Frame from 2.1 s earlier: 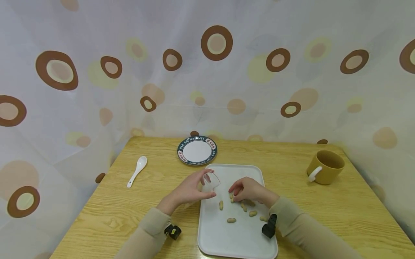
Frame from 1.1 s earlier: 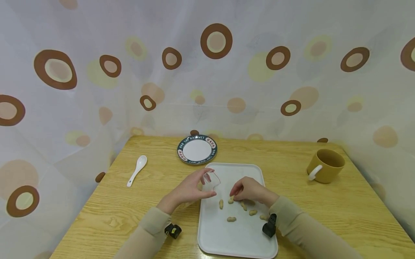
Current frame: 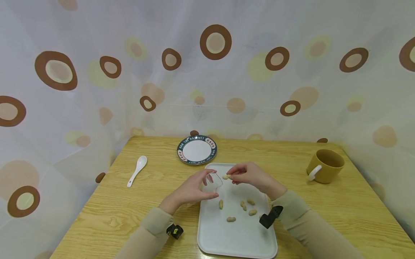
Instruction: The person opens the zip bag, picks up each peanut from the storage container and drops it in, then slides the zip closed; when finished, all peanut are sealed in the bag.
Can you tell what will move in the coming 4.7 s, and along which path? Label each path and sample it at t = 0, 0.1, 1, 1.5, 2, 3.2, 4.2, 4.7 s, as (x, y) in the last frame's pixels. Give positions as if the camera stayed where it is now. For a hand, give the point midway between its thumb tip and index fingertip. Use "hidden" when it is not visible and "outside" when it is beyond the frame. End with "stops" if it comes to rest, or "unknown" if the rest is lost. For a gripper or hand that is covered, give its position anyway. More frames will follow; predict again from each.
peanut in shell: (226, 177) (225, 176) (205, 188) (204, 188) (203, 188) (201, 188) (204, 189) hidden
peanut in shell: (221, 204) (221, 204) (221, 204) (221, 204) (221, 204) (221, 205) (226, 184) (222, 176)
right hand: (232, 174) (231, 174) (225, 176) (228, 181) (227, 189) (226, 201) (232, 181) (228, 174)

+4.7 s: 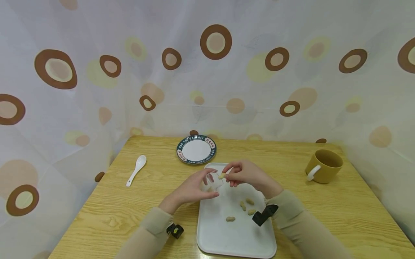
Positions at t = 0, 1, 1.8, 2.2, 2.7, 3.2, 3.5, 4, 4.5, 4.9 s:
peanut in shell: (250, 201) (250, 201) (250, 201) (250, 201) (250, 201) (250, 201) (250, 198) (248, 187) (234, 177) (220, 179)
right hand: (227, 174) (242, 178) (256, 190) (256, 193) (255, 198) (253, 200) (255, 196) (252, 185) (239, 176) (226, 177)

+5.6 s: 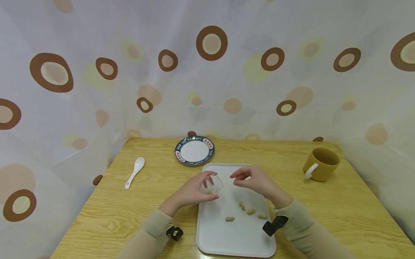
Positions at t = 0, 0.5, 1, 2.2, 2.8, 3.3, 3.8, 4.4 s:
peanut in shell: (242, 206) (242, 206) (242, 206) (242, 205) (243, 205) (235, 203) (231, 202) (231, 201)
right hand: (236, 179) (243, 183) (245, 188) (245, 202) (247, 202) (247, 198) (238, 196) (235, 198)

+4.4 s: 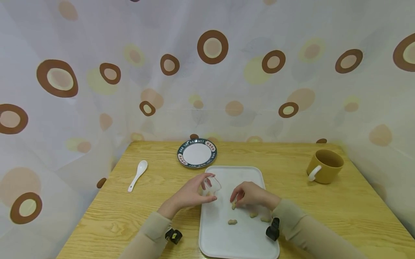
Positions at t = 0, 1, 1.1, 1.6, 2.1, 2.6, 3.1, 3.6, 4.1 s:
peanut in shell: (234, 204) (233, 183) (231, 180) hidden hidden hidden hidden hidden hidden
right hand: (238, 201) (238, 181) (236, 178) (228, 176) (236, 184) (237, 196) (237, 208) (236, 213) (236, 218)

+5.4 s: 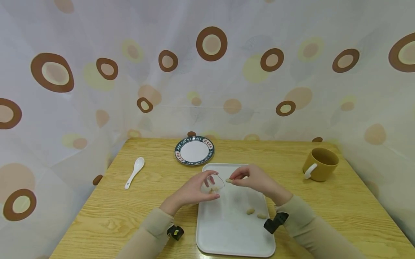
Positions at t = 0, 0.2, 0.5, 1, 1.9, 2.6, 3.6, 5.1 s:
peanut in shell: (230, 181) (226, 178) (221, 178) hidden hidden hidden hidden hidden
peanut in shell: (261, 216) (261, 216) (261, 216) (261, 216) (261, 216) (261, 216) (261, 216) (241, 180)
right hand: (234, 179) (232, 177) (226, 177) (232, 175) (250, 183) (259, 200) (260, 211) (240, 176)

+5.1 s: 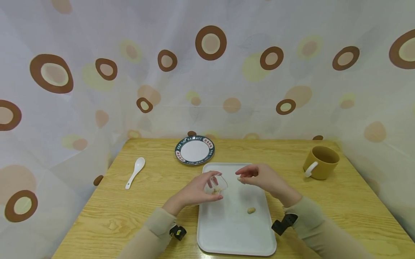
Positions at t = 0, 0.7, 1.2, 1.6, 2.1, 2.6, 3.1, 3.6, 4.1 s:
peanut in shell: (251, 210) (251, 210) (251, 210) (251, 210) (251, 210) (251, 210) (251, 210) (250, 201) (250, 189)
right hand: (241, 175) (225, 173) (236, 176) (245, 182) (252, 193) (252, 202) (253, 206) (251, 198) (251, 186)

